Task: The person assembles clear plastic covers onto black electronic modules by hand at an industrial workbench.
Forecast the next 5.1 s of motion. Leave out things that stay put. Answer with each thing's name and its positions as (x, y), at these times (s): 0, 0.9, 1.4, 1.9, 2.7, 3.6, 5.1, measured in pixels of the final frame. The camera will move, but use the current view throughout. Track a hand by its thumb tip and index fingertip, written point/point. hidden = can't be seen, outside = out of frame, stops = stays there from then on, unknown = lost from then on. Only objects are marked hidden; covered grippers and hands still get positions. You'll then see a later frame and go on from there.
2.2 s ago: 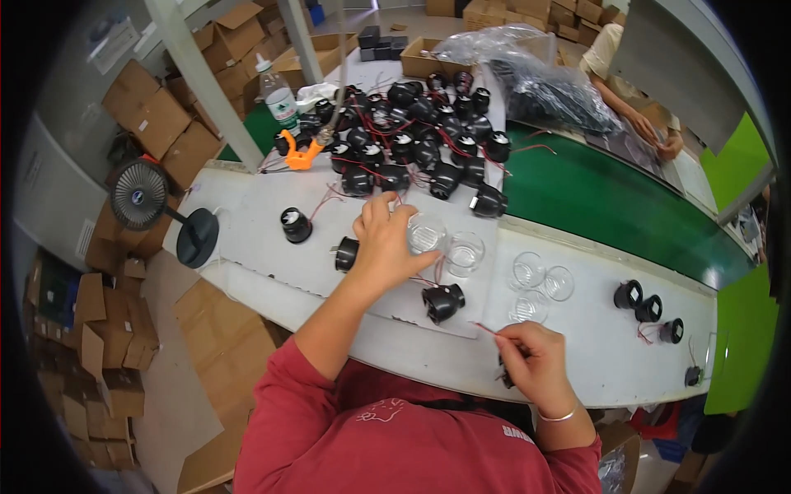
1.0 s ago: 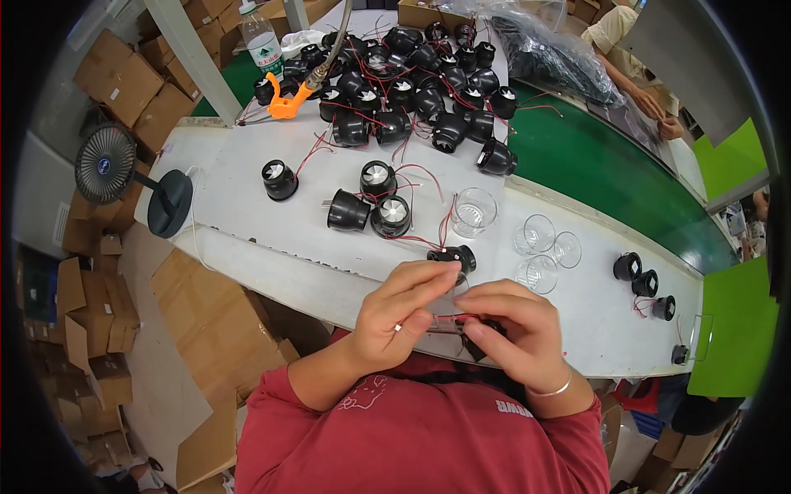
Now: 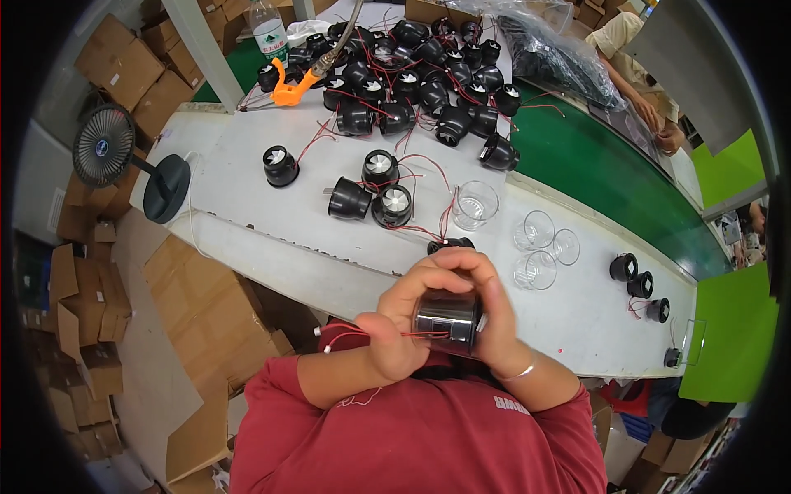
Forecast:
black module with red wires: (450, 321) (470, 294) (503, 285) (579, 152) (634, 179) stops
black module with red wires: (350, 199) (350, 199) (350, 199) (345, 199) (436, 309) hidden (533, 329)
clear plastic cover: (435, 321) (463, 295) (497, 292) (578, 156) (633, 181) stops
clear plastic cover: (475, 205) (475, 205) (475, 205) (475, 205) (475, 205) (475, 205) (454, 298)
left hand: (327, 321)/(457, 283) (484, 332)/(456, 264) (460, 259)/(462, 248) (360, 223)/(334, 175) (422, 340)/(450, 263) (498, 358)/(521, 339) (463, 338)/(474, 252)
right hand: (498, 283)/(450, 250) (513, 272)/(464, 223) (487, 332)/(497, 236) (570, 158)/(594, 147) (537, 289)/(526, 246) (489, 357)/(486, 349) (498, 315)/(499, 308)

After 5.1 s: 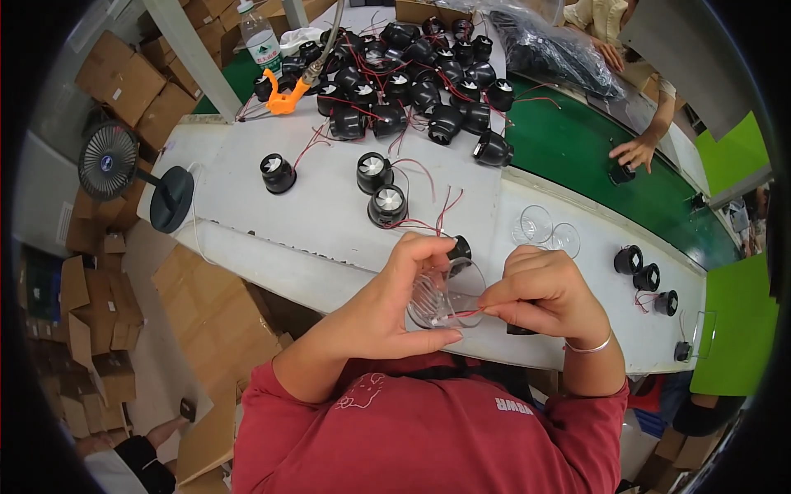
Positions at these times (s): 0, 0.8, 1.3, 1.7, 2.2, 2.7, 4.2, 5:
black module with red wires: (522, 326) (445, 341) (459, 254) (462, 231) (443, 258) (447, 261) (574, 136) (612, 156)
black module with red wires: (456, 252) hidden hidden hidden hidden hidden (448, 269) (485, 336)
clear plastic cover: (445, 296) (419, 310) (421, 258) (438, 239) (437, 263) (442, 264) (572, 139) (611, 158)
left hand: (456, 336)/(462, 249) (378, 293)/(437, 266) (351, 242)/(420, 204) (366, 245)/(451, 199) (371, 263)/(453, 227) (437, 302)/(448, 236) (440, 287)/(430, 234) (456, 348)/(494, 291)
right hand: (491, 312)/(490, 306) (463, 351)/(435, 287) (440, 274)/(458, 216) (483, 262)/(463, 190) (469, 277)/(453, 204) (470, 260)/(449, 208) (560, 143)/(583, 124) (470, 356)/(484, 313)

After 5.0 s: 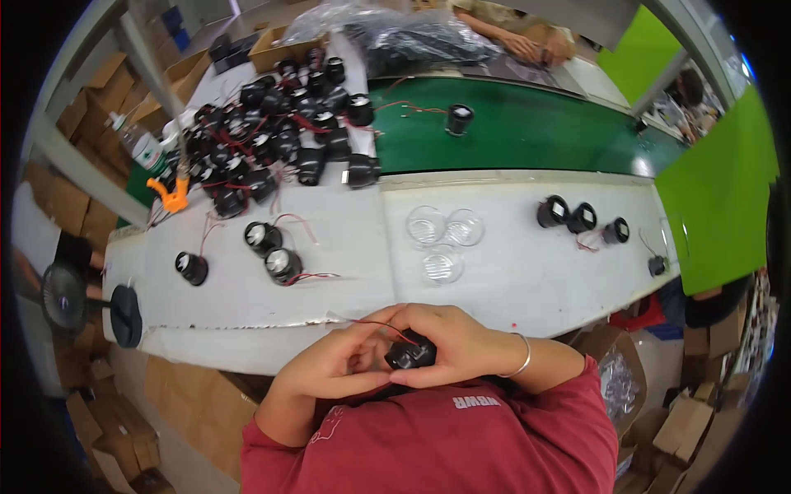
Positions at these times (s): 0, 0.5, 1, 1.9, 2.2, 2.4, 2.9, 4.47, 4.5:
black module with red wires: (412, 352) (452, 346) hidden hidden (379, 353) (347, 363) (317, 345) (336, 334) (336, 335)
clear plastic cover: (441, 264) (441, 264) (439, 264) (381, 315) (342, 329) (322, 328) (302, 348) (338, 337) (338, 338)
left hand: (386, 372)/(400, 309) (419, 358)/(428, 365) (444, 288)/(419, 248) (395, 337)/(384, 281) (323, 312)/(352, 295) (294, 313)/(332, 293) (263, 360)/(297, 272) (386, 358)/(327, 305) (386, 358)/(329, 305)
right hand: (397, 378)/(393, 335) (438, 372)/(434, 354) (508, 272)/(508, 269) (417, 329)/(413, 324) (391, 347)/(382, 315) (382, 364)/(352, 328) (358, 382)/(347, 291) (383, 302)/(334, 274) (383, 303)/(334, 274)

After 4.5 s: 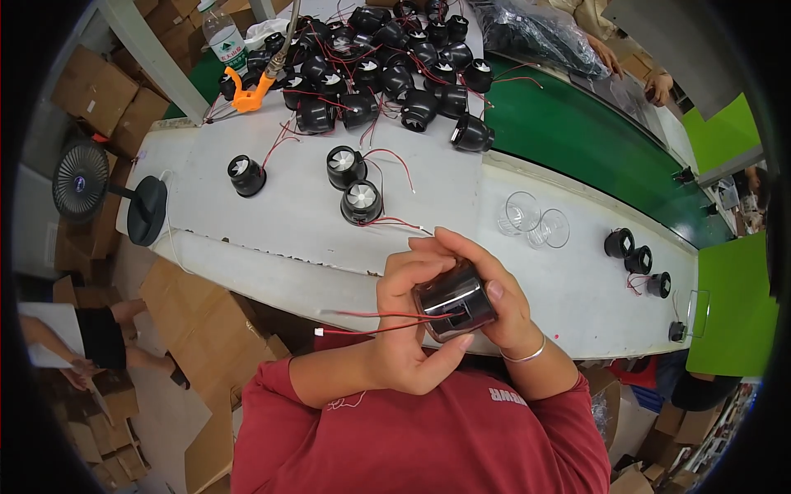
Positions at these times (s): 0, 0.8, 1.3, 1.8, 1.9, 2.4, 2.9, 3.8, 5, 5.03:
black module with red wires: (454, 301) (498, 250) (566, 116) (604, 140) stops
black module with red wires: (361, 203) (361, 203) (357, 205) (444, 267) (461, 283) (521, 327) (570, 292) (470, 288) (422, 307) (422, 307)
clear plastic cover: (446, 304) (488, 257) (565, 119) (602, 143) stops
clear plastic cover: (519, 212) (519, 212) (519, 212) (519, 212) (519, 212) (519, 212) (504, 245) (418, 294) (374, 321) (373, 320)
left hand: (462, 335)/(437, 263) (439, 241)/(467, 229) (373, 227)/(347, 182) (409, 258)/(422, 225) (410, 276)/(432, 266) (502, 290)/(499, 274) (505, 270)/(508, 209) (431, 329)/(421, 247) (328, 334)/(367, 237) (327, 336)/(368, 237)
right hand: (487, 277)/(438, 230) (486, 274)/(486, 202) (553, 125)/(579, 108) (441, 309)/(436, 236) (459, 320)/(447, 258) (520, 301)/(522, 292) (566, 262)/(570, 259) (468, 290)/(468, 288) (428, 310)/(414, 258) (428, 312)/(410, 259)

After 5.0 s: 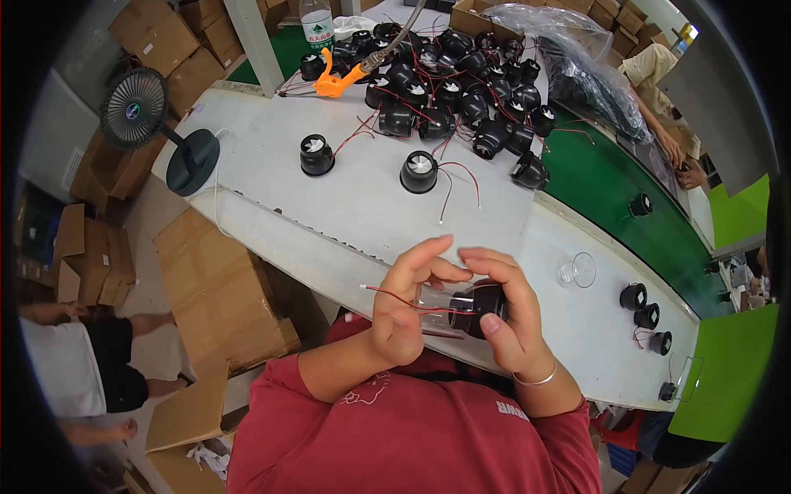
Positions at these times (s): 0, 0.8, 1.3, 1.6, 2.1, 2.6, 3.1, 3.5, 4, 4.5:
black module with red wires: (478, 309) (454, 315) (463, 313) (490, 288) (497, 288) (524, 271) (600, 171) (642, 197) stops
black module with red wires: (419, 172) (419, 172) (419, 172) (419, 172) (419, 172) (419, 172) (453, 224) (481, 272) (511, 343) (517, 328)
clear plastic cover: (442, 310) (445, 316) (456, 314) (479, 291) (492, 295) (518, 277) (598, 174) (641, 198) stops
left hand: (396, 317)/(441, 238) (393, 323)/(449, 239) (423, 337)/(441, 238) (477, 297)/(459, 238) (443, 240)/(488, 258) (498, 279)/(494, 230) (437, 185)/(445, 168) (493, 244)/(490, 241) (548, 293)/(540, 296) (562, 289)/(564, 249)
right hand: (480, 315)/(475, 265) (481, 315)/(450, 260) (492, 307)/(452, 253) (524, 267)/(499, 224) (471, 330)/(504, 254) (497, 307)/(519, 240) (586, 181)/(612, 162) (476, 300)/(486, 216) (535, 321)/(528, 313) (616, 301)/(618, 298)

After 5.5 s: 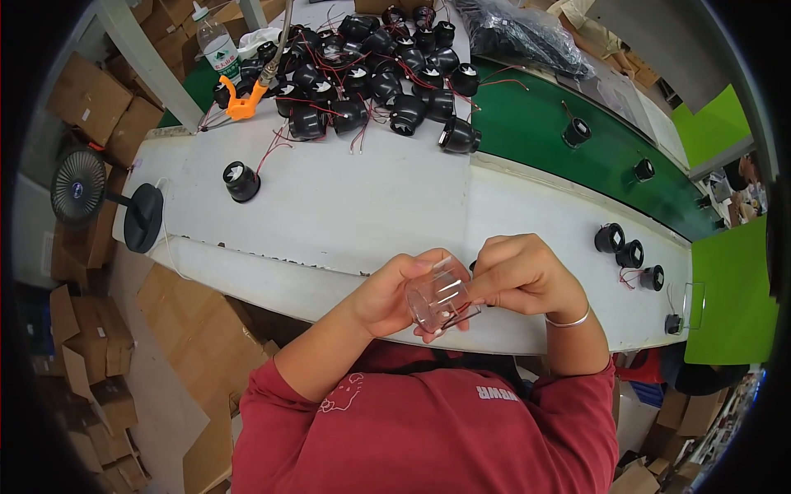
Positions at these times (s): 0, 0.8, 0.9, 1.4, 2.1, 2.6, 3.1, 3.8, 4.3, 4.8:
black module with red wires: (476, 268) (436, 287) (445, 300) (420, 291) (401, 295) (556, 274) (641, 313) (644, 306) (646, 308) (653, 303)
black module with red wires: (241, 182) (241, 182) (241, 182) (241, 182) (241, 182) (241, 182) (241, 182) (261, 184) (303, 221) (322, 232)
clear plastic cover: (440, 296) (405, 290) (408, 296) (383, 304) (390, 299) (338, 278) (280, 242) (248, 225) (282, 256) (312, 279)
left hand: (427, 257)/(467, 278) (375, 263)/(413, 247) (373, 267)/(415, 253) (353, 302)/(380, 260) (370, 275)/(391, 274) (286, 279)/(310, 251) (244, 225)/(248, 221) (269, 206)/(249, 173) (332, 249)/(282, 216) (342, 255)/(302, 231)
right hand: (476, 304)/(467, 301) (483, 277)/(469, 213) (467, 307)/(430, 241) (415, 330)/(425, 239) (475, 275)/(403, 244) (534, 298)/(549, 242) (631, 310)/(652, 309) (639, 300)/(663, 295) (639, 308)/(652, 307) (651, 296)/(666, 302)

